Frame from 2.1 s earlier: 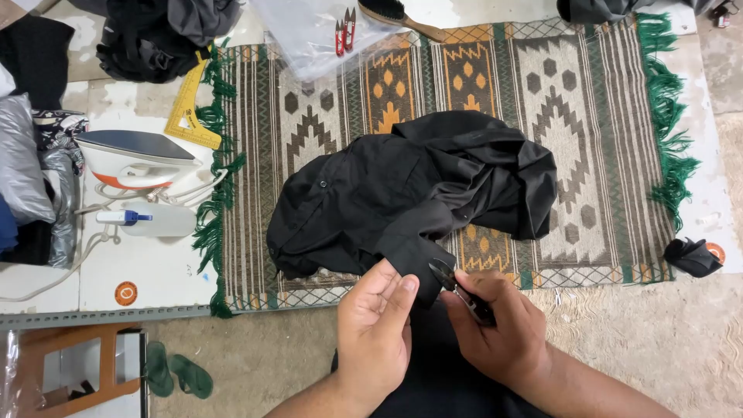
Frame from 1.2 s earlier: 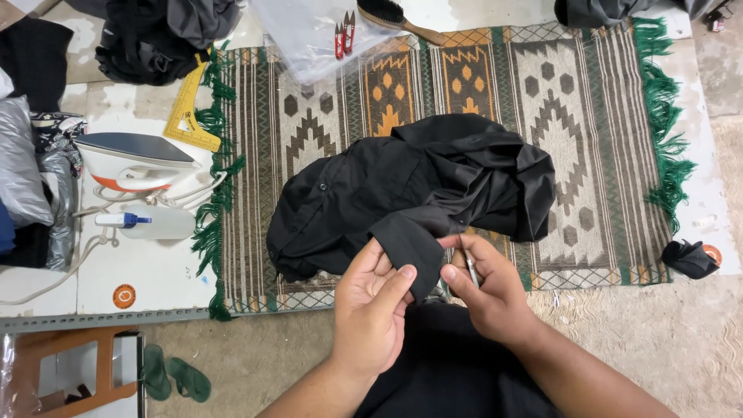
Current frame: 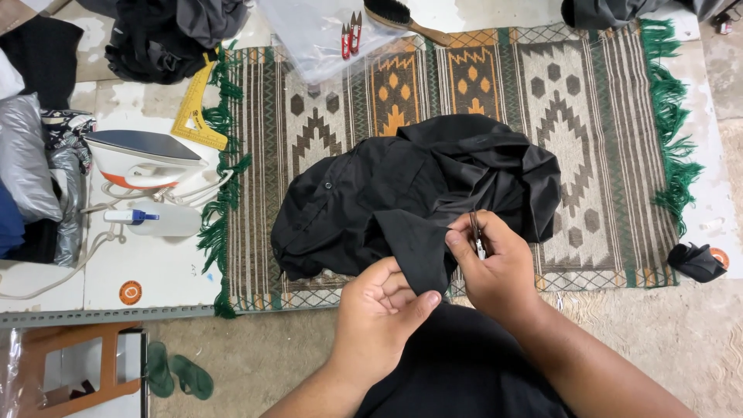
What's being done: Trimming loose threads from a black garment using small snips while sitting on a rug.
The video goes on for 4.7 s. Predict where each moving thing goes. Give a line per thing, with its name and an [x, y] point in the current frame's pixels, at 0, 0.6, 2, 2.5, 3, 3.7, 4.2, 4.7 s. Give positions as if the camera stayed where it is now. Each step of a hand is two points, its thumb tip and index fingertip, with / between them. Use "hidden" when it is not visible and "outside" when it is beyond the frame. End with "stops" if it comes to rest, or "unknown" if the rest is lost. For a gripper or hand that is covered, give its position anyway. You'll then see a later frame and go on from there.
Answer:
black thread snips: [477, 237] [468, 296] [461, 287] [462, 290] [463, 292] [460, 287] stops
left hand: [439, 295]/[433, 274] [421, 266]/[425, 270] [422, 261]/[421, 254] [419, 265]/[420, 258] [416, 268]/[415, 263] [413, 264]/[412, 260] stops
right hand: [454, 234]/[454, 236] [452, 307]/[471, 278] [453, 294]/[465, 283] [453, 297]/[466, 280] [453, 298]/[467, 283] [450, 294]/[462, 280] stops

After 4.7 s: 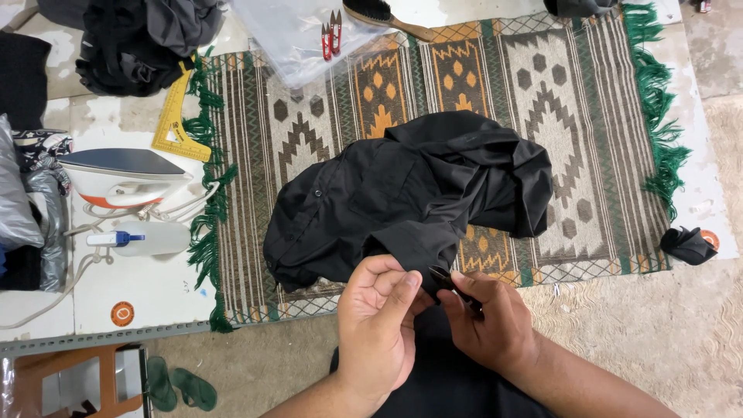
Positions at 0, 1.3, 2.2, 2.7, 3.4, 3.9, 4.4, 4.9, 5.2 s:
black thread snips: [456, 290] [458, 293] [460, 251] [437, 176] [456, 272] [460, 262] [479, 272] [446, 259] [431, 260]
left hand: [413, 278]/[404, 271] [415, 284]/[406, 280] [396, 239]/[388, 229] [389, 267]/[368, 298] [403, 262]/[380, 297] [395, 254]/[384, 292] [367, 241]/[389, 250] [386, 252]/[373, 292] [399, 264]/[385, 292]
right hand: [446, 297]/[459, 280] [448, 300]/[461, 283] [442, 250]/[440, 251] [421, 183]/[428, 198] [416, 286]/[427, 266] [437, 265]/[442, 282] [470, 284]/[478, 304] [415, 270]/[418, 255] [415, 264]/[418, 262]

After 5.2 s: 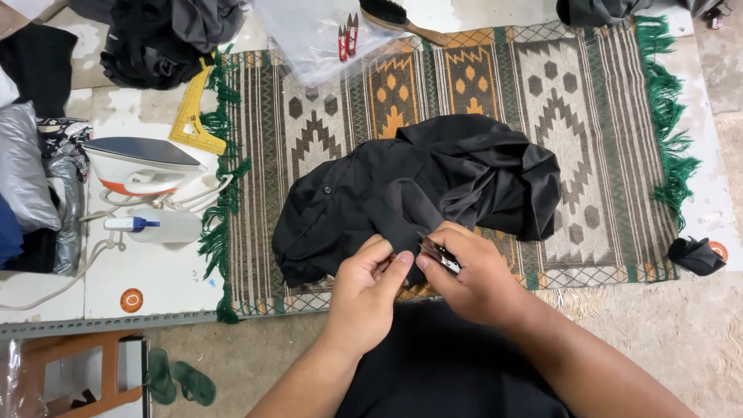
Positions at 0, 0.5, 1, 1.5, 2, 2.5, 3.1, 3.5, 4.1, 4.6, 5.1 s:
black thread snips: [440, 254] [452, 239] [445, 261] [440, 260] [442, 261] [469, 254] [457, 244] [472, 228] [509, 217] [521, 215] [507, 226]
left hand: [408, 256]/[394, 282] [412, 257]/[415, 265] [406, 251]/[407, 261] [406, 251]/[410, 261] [407, 253]/[409, 266] [406, 251]/[408, 263] [401, 255]/[383, 254] [367, 250]/[348, 237] [308, 315]/[306, 318] [443, 218]/[445, 229] [445, 236]/[450, 257]
right hand: [424, 258]/[427, 256] [442, 249]/[435, 246] [434, 271]/[441, 244] [431, 265]/[437, 243] [430, 266]/[437, 246] [448, 249]/[451, 227] [424, 253]/[438, 251] [446, 233]/[454, 237] [487, 216]/[489, 222] [494, 224]/[500, 213] [487, 227]/[478, 219]

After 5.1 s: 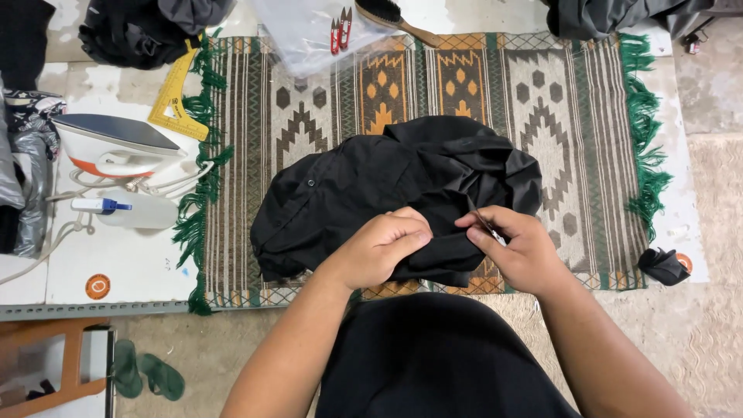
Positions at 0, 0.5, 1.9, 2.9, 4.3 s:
black thread snips: [488, 228] [492, 233] [484, 265] [505, 225] [458, 258]
left hand: [427, 234]/[430, 255] [425, 287]/[434, 272] [419, 257]/[434, 254] [427, 266]/[440, 257] [441, 253]/[447, 260]
right hand: [468, 227]/[460, 219] [467, 224]/[469, 207] [459, 262]/[461, 264] [480, 234]/[478, 210] [453, 256]/[456, 256]

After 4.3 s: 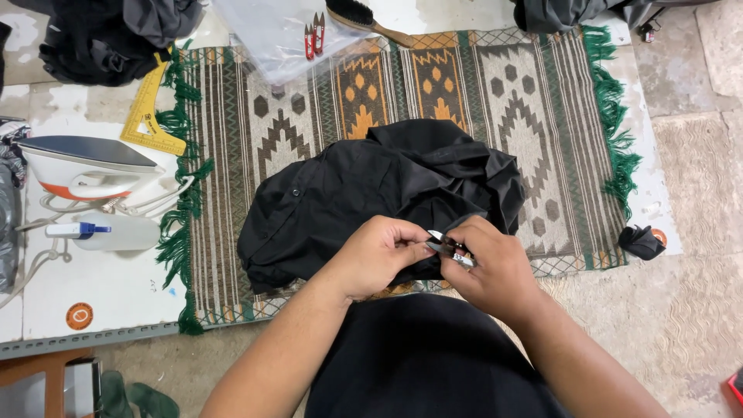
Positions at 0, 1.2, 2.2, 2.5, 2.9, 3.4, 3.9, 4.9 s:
black thread snips: [452, 250] [540, 209] [446, 231] [451, 247] [406, 253] [419, 256] [432, 210] [426, 212]
left hand: [436, 246]/[441, 252] [380, 289]/[386, 238] [365, 256]/[375, 239] [364, 242]/[371, 223] [369, 240]/[376, 228] [365, 222]/[370, 213] [372, 211]/[380, 210] [368, 223]/[381, 227]
right hand: [447, 247]/[449, 247] [518, 210]/[523, 211] [426, 231]/[425, 229] [430, 254]/[441, 260] [386, 257]/[384, 245] [392, 265]/[399, 261] [413, 217]/[411, 220] [397, 213]/[401, 213]

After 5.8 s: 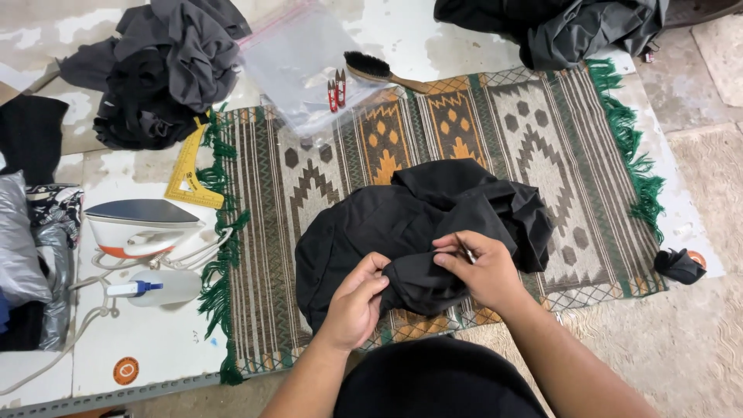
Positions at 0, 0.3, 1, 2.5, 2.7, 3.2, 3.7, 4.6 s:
black button-up shirt: [420, 238] [419, 243] [421, 249] [425, 257] [425, 256] [425, 257] [424, 259] [422, 252]
black thread snips: [467, 252] [491, 246] [457, 246] [470, 283] [494, 299] [441, 306] [431, 309] [449, 271]
left hand: [386, 277]/[390, 279] [380, 267]/[388, 254] [410, 309]/[405, 260] [414, 313]/[415, 305] [413, 308]/[410, 301] [412, 316]/[407, 286] [410, 321]/[403, 275] [378, 302]/[391, 295]
right hand: [438, 259]/[436, 247] [468, 245]/[454, 239] [442, 251]/[431, 251] [454, 286]/[453, 296] [480, 314]/[483, 324] [420, 312]/[415, 302] [430, 312]/[425, 306] [422, 286]/[413, 265]

